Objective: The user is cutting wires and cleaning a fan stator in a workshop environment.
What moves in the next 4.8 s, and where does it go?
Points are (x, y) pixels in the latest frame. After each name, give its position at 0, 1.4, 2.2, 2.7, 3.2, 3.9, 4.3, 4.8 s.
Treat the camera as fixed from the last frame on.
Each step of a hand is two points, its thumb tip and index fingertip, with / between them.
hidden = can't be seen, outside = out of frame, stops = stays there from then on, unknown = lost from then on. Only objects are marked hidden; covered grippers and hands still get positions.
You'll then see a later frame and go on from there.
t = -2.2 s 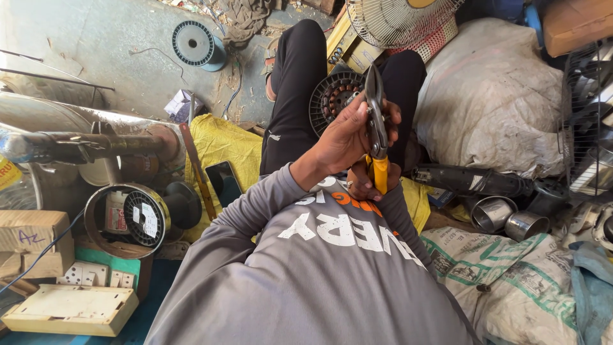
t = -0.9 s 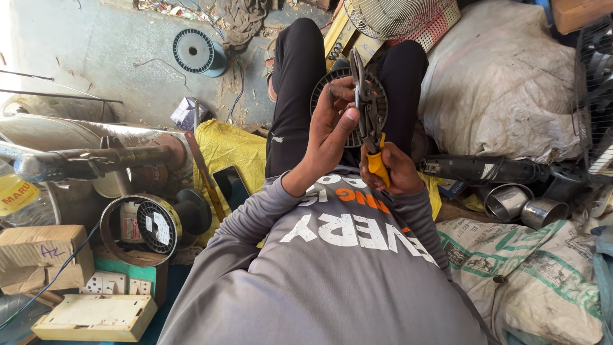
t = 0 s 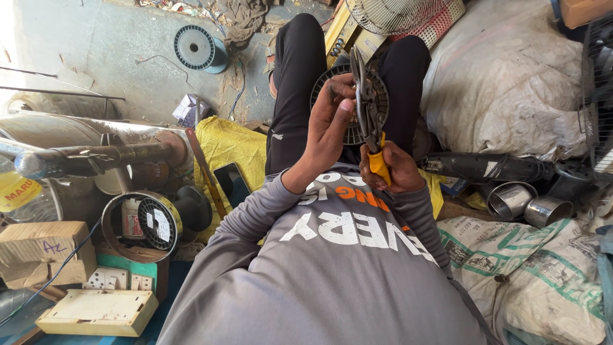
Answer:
yellow-handled tin snips: (369, 121) (365, 125) (364, 116) (375, 110) (394, 116) (377, 123) (375, 123) (380, 116)
left hand: (347, 102)/(355, 96) (341, 96)/(373, 115) (343, 92)/(372, 102) (365, 102)/(373, 79) (387, 111)/(387, 83) (364, 84)/(391, 116) (351, 91)/(381, 88) (362, 92)/(378, 83)
right hand: (392, 149)/(368, 164) (388, 149)/(370, 176) (391, 140)/(360, 139) (381, 136)/(372, 124) (397, 133)/(372, 162) (380, 141)/(362, 172) (401, 137)/(385, 121) (396, 137)/(364, 149)

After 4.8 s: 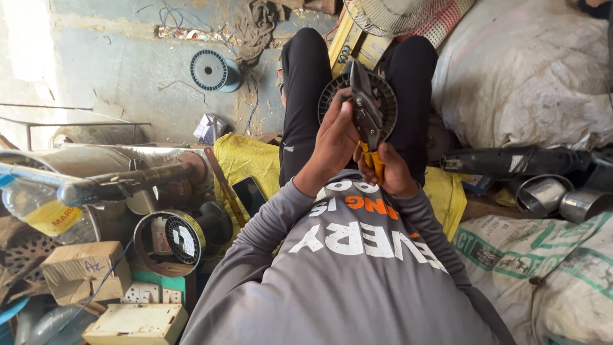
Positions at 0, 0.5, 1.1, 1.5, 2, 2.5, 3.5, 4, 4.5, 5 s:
yellow-handled tin snips: (368, 125) (352, 130) (332, 126) (329, 121) (325, 121) (313, 122) hidden hidden hidden hidden
small orange-handled scissors: hidden hidden hidden hidden hidden hidden (361, 196) (323, 208) (422, 100) outside
left hand: (346, 103)/(361, 94) (336, 110)/(332, 85) (302, 113)/(295, 106) (300, 108)/(300, 103) (293, 107)/(297, 110) (295, 112)/(294, 101) unknown
right hand: (386, 143)/(358, 157) (368, 118)/(349, 139) (354, 125)/(339, 141) (343, 134)/(342, 139) (337, 135)/(338, 142) (331, 134)/(325, 139) (351, 209)/(365, 209) (312, 214)/(319, 225) (395, 105)/(410, 116) outside

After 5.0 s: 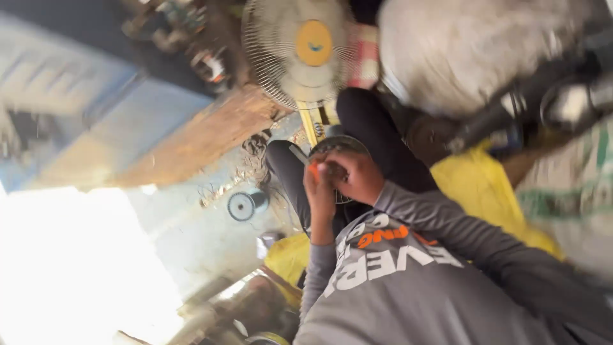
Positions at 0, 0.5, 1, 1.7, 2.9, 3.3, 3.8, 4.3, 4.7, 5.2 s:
round fan stator in black housing: (339, 165) (339, 165) (339, 165) (343, 164) (316, 123) (322, 119) (289, 151) stops
small orange-handled scissors: (315, 171) (98, 173) hidden hidden hidden hidden hidden hidden (22, 257) (22, 257)
left hand: (327, 165)/(325, 154) (116, 167)/(103, 178) unknown
right hand: (330, 175)/(329, 159) (356, 153)/(355, 145) (372, 122)/(373, 114) (321, 153)/(321, 138) (301, 110)/(317, 99) (309, 102)/(324, 93) (308, 93)/(314, 94) (300, 121)/(299, 129) (237, 160)/(239, 160) outside

